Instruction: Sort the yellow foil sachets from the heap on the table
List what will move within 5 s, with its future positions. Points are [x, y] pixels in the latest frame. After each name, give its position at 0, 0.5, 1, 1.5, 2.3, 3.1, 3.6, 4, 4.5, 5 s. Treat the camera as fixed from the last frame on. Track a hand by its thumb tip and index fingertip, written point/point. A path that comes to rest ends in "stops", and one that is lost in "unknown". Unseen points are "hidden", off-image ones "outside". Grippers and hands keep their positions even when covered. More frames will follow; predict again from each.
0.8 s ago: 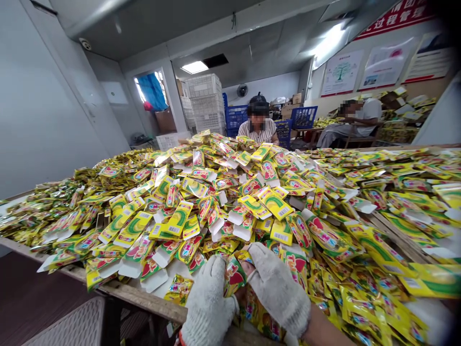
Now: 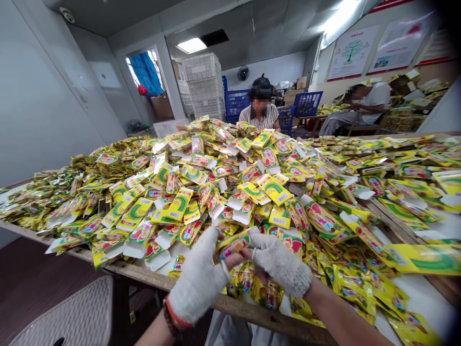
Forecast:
yellow watermelon-print carton: [234, 247] [412, 140] hidden hidden hidden hidden hidden hidden hidden hidden
yellow watermelon-print carton: hidden hidden hidden hidden hidden [219, 271] [231, 272] [237, 267] [235, 240] hidden
left hand: [236, 256]/[231, 236] [229, 243]/[228, 245] [249, 247]/[247, 243] [238, 249]/[235, 254] [232, 245]/[227, 251] [209, 291]/[210, 252] [215, 294]/[224, 258] [218, 287]/[227, 253] [228, 246]/[226, 216] [219, 283]/[217, 270]
right hand: [241, 251]/[245, 260] [397, 190]/[337, 204] [254, 277]/[245, 270] [253, 246]/[256, 253] [245, 252]/[245, 241] [244, 249]/[245, 247] [245, 260]/[245, 261] [249, 260]/[249, 265] [243, 244]/[257, 256] [298, 220]/[288, 220]

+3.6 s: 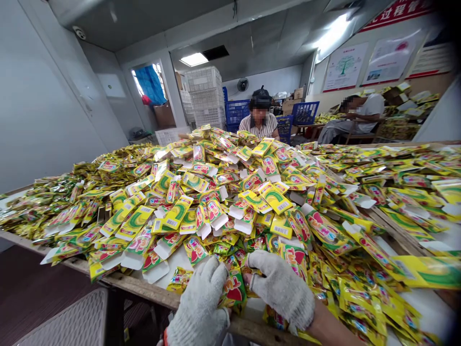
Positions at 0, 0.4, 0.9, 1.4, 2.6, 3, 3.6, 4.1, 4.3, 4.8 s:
yellow watermelon-print carton: [233, 285] [239, 281] [236, 252] hidden hidden hidden hidden hidden hidden hidden
bunch of yellow-green foil sachets: hidden hidden hidden hidden [242, 258] [244, 249] [255, 234] [245, 257] stops
yellow watermelon-print carton: [215, 213] [215, 213] [215, 213] [215, 213] [215, 213] [219, 208] [230, 253] [230, 266] stops
left hand: [215, 310]/[225, 270] [218, 302]/[228, 265] [230, 258]/[228, 227] [220, 298]/[218, 283] [209, 237]/[217, 230] [198, 224]/[209, 215] [225, 268]/[220, 244] [226, 281]/[227, 250] [228, 282]/[228, 252] [232, 283]/[227, 254]
right hand: [247, 273]/[246, 274] [251, 272]/[251, 278] [245, 256]/[259, 268] [300, 231]/[290, 231] [246, 255]/[244, 248] [245, 244]/[245, 239] [255, 232]/[251, 233] [246, 254]/[245, 255] [249, 253]/[247, 252] [246, 254]/[254, 262]

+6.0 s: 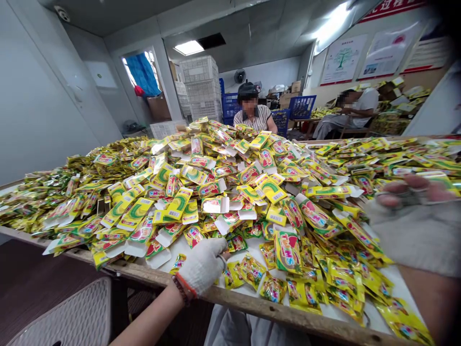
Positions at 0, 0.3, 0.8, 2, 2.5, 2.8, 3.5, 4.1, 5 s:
bunch of yellow foil sachets: hidden hidden [246, 258] [239, 251] [238, 257] [238, 255] [255, 222] [245, 237] hidden
yellow watermelon-print carton: [215, 205] [215, 205] [215, 205] [215, 205] [215, 205] [215, 205] [220, 209] [229, 249] [283, 214]
left hand: [227, 252]/[225, 257] [218, 242]/[222, 243] [228, 234]/[228, 252] [237, 250]/[227, 245] [236, 247]/[235, 249] [244, 258]/[237, 253] [208, 221]/[215, 200] [220, 262]/[226, 234] [220, 240]/[222, 225]
right hand: [413, 180]/[384, 197] [251, 254]/[246, 253] [250, 248]/[243, 250] [243, 242]/[246, 245] [244, 254]/[244, 256] [242, 249]/[239, 240] [251, 219]/[252, 214] [245, 238]/[245, 238] [305, 216]/[295, 222]

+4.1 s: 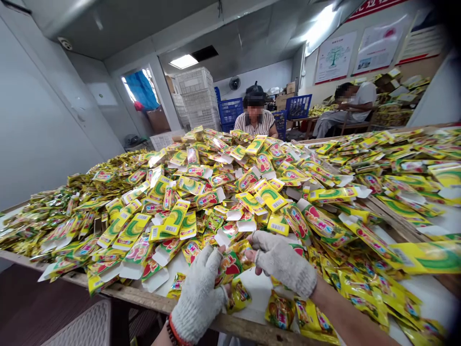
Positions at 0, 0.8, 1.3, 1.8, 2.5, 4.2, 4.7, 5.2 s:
yellow watermelon-print carton: [229, 266] [283, 227] hidden hidden hidden hidden hidden hidden
bunch of yellow foil sachets: hidden hidden hidden [237, 273] [235, 267] [248, 259] [247, 268] [249, 271]
yellow watermelon-print carton: [227, 234] [227, 234] [227, 234] [227, 234] [227, 234] [230, 270] [232, 273] [235, 275]
left hand: [220, 282]/[225, 249] [218, 258]/[220, 241] [214, 226]/[220, 220] [207, 231]/[206, 229] [234, 263]/[233, 263] [221, 282]/[225, 256] [222, 289]/[228, 258] [225, 288]/[229, 260]
right hand: [246, 255]/[245, 254] [307, 229]/[298, 236] [237, 306]/[234, 283] [240, 283]/[237, 274] [238, 270]/[235, 260] [243, 259]/[239, 249] [245, 262]/[249, 267] [246, 263]/[251, 268]

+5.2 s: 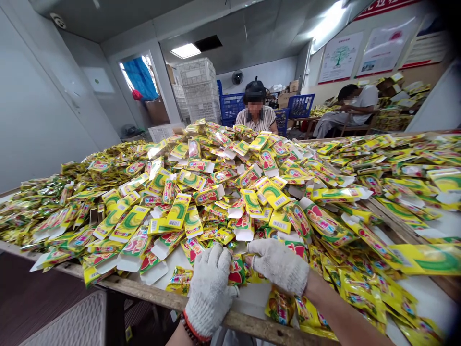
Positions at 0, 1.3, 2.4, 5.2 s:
yellow watermelon-print carton: [236, 270] [234, 281] hidden hidden
right hand: [247, 258]/[252, 264] [238, 285]/[247, 297] unknown

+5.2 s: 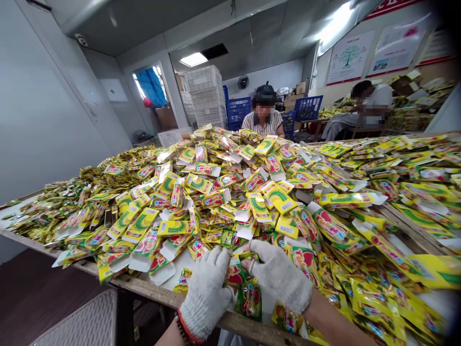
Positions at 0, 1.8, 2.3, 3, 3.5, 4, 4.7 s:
bunch of yellow-green foil sachets: hidden [249, 297] [243, 263] [246, 256] [256, 248] [250, 250] [245, 259]
left hand: [219, 287]/[227, 253] [241, 275]/[248, 272] [243, 258]/[237, 252] [248, 260]/[241, 260] [202, 248]/[209, 238] [220, 283]/[225, 252] [220, 283]/[227, 250]

